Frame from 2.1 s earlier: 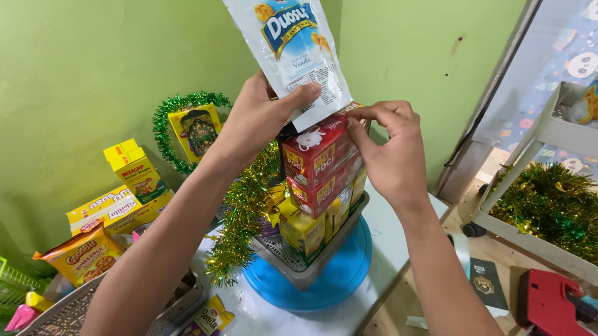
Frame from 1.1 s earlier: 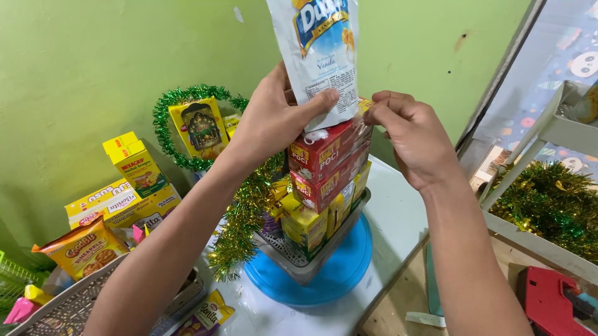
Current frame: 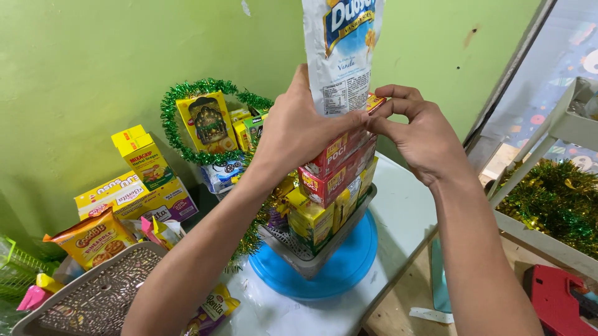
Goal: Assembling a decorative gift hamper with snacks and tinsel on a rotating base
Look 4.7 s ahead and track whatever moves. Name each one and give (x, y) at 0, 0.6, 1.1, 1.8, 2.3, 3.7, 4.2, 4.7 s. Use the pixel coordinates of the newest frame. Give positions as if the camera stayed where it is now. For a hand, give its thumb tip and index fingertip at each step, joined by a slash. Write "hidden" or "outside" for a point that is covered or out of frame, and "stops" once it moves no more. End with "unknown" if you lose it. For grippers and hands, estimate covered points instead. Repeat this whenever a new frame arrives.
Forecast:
white and blue Duosus snack pouch: (341, 47) (339, 47) (337, 39) (335, 37) (341, 37) (329, 30) stops
gold and green tinsel garland with stars: (249, 238) (249, 238) (249, 238) (249, 238) (249, 238) (338, 177) (342, 169) (342, 170)
grey basket hamper with stacked snacks and tea boxes: (320, 219) (320, 219) (320, 219) (320, 219) (320, 219) (308, 207) (305, 205) (303, 203)
round blue turntable: (314, 255) (314, 255) (314, 255) (314, 255) (314, 255) (297, 254) (303, 253) (302, 254)
left hand: (366, 114)/(324, 78) (362, 116)/(312, 64) (363, 116)/(318, 75) (368, 116)/(322, 77) (370, 108)/(325, 68) (293, 163)/(311, 119) (270, 203)/(269, 182) (257, 206)/(256, 189)
right hand: (367, 119)/(367, 123) (369, 121)/(373, 125) (363, 126)/(384, 138) (369, 121)/(390, 132) (381, 156)/(392, 147) (420, 222)/(422, 207) (305, 275)/(303, 250) (339, 261)/(335, 253)

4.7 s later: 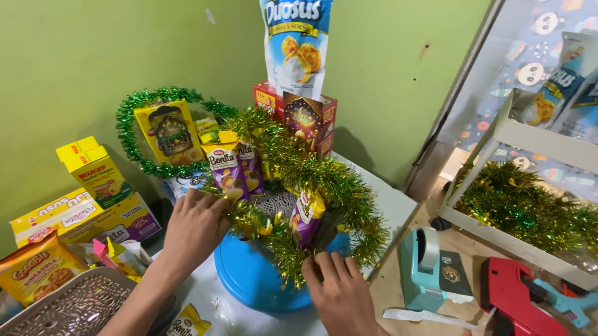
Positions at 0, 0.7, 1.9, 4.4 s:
gold and green tinsel garland with stars: (313, 177) (303, 151) (197, 147) (192, 113)
left hand: (227, 219)/(225, 201) (140, 146)/(142, 157) (99, 109)/(79, 121) (12, 317)/(45, 298)
right hand: (314, 270)/(310, 261) (422, 254)/(403, 244) (389, 259)/(330, 228) unknown

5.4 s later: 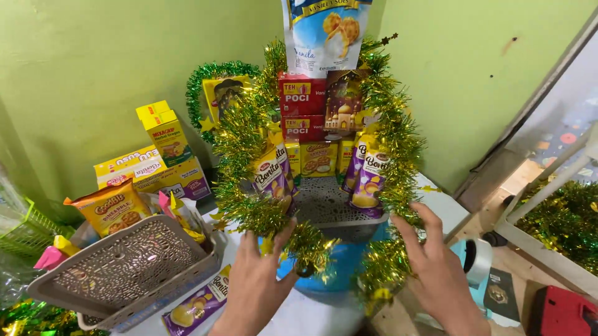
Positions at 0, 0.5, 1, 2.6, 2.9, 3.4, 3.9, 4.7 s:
gold and green tinsel garland with stars: (245, 149) (246, 152) (245, 144) (303, 222) (434, 160) (379, 66) (252, 20) (245, 152)
left hand: (294, 274)/(293, 220) (284, 241)/(286, 217) (282, 243)/(278, 222) (295, 241)/(286, 226) (205, 171)/(204, 178) outside outside (287, 240)/(287, 236)
right hand: (423, 273)/(391, 222) (369, 243)/(393, 208) (418, 240)/(437, 188) (403, 254)/(401, 211) (443, 168)/(440, 160) (507, 24)/(504, 8) unknown

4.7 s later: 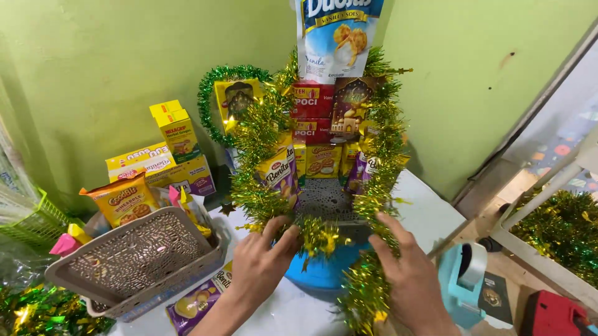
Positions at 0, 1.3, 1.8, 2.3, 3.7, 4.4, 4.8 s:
gold and green tinsel garland with stars: (257, 149) (256, 148) (257, 138) (255, 143) (262, 160) (259, 178) (258, 184)
left hand: (294, 234)/(294, 230) (300, 211)/(294, 215) (301, 212)/(294, 213) (311, 236)/(301, 207) (327, 223)/(343, 209) (325, 228)/(326, 220) (321, 227)/(324, 224)
right hand: (380, 258)/(376, 231) (390, 230)/(415, 205) (381, 234)/(403, 205) (396, 222)/(392, 196) (393, 209)/(413, 175) (398, 207)/(405, 197) (390, 182)/(384, 181)

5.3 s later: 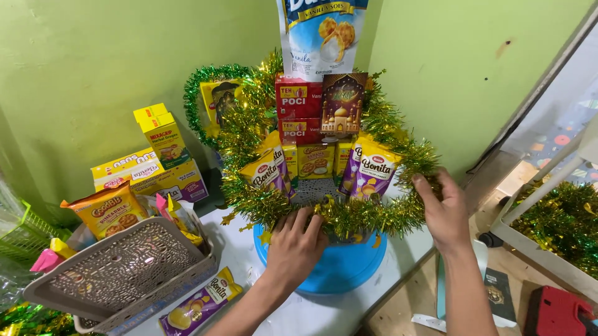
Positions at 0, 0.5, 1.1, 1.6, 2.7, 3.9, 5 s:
gold and green tinsel garland with stars: (257, 196) (254, 194) (259, 192) (258, 192) (268, 201) stops
left hand: (317, 231)/(318, 224) (306, 217)/(314, 197) (319, 205)/(321, 200) (335, 226)/(336, 191) (347, 312)/(347, 301) (309, 290)/(312, 282) (289, 278)/(290, 270)
right hand: (417, 178)/(423, 175) (376, 215)/(394, 189) (353, 241)/(343, 225) (352, 241)/(346, 220) (355, 239)/(354, 218) (347, 295)/(344, 276) (374, 270)/(372, 255)

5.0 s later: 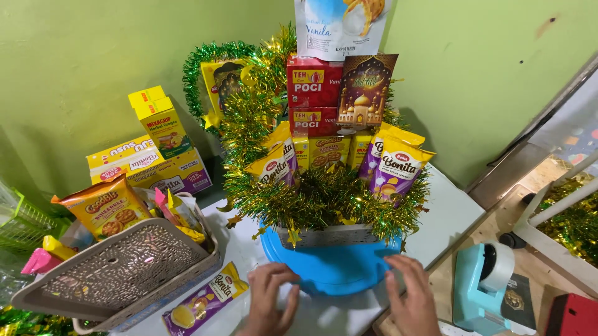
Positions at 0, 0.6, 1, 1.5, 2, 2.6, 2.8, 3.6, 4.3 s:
left hand: (296, 287)/(297, 278) (252, 231)/(249, 230) (255, 225)/(258, 223) (207, 226)/(202, 213) (437, 333)/(440, 304) (485, 327)/(482, 312) (486, 326)/(484, 312) (504, 335)/(480, 311) outside/(478, 307)
right hand: (388, 278)/(386, 261) (401, 209)/(396, 202) (406, 207)/(401, 196) (436, 225)/(427, 225) (527, 331)/(516, 324) (508, 312)/(500, 315) (511, 334)/outside outside outside

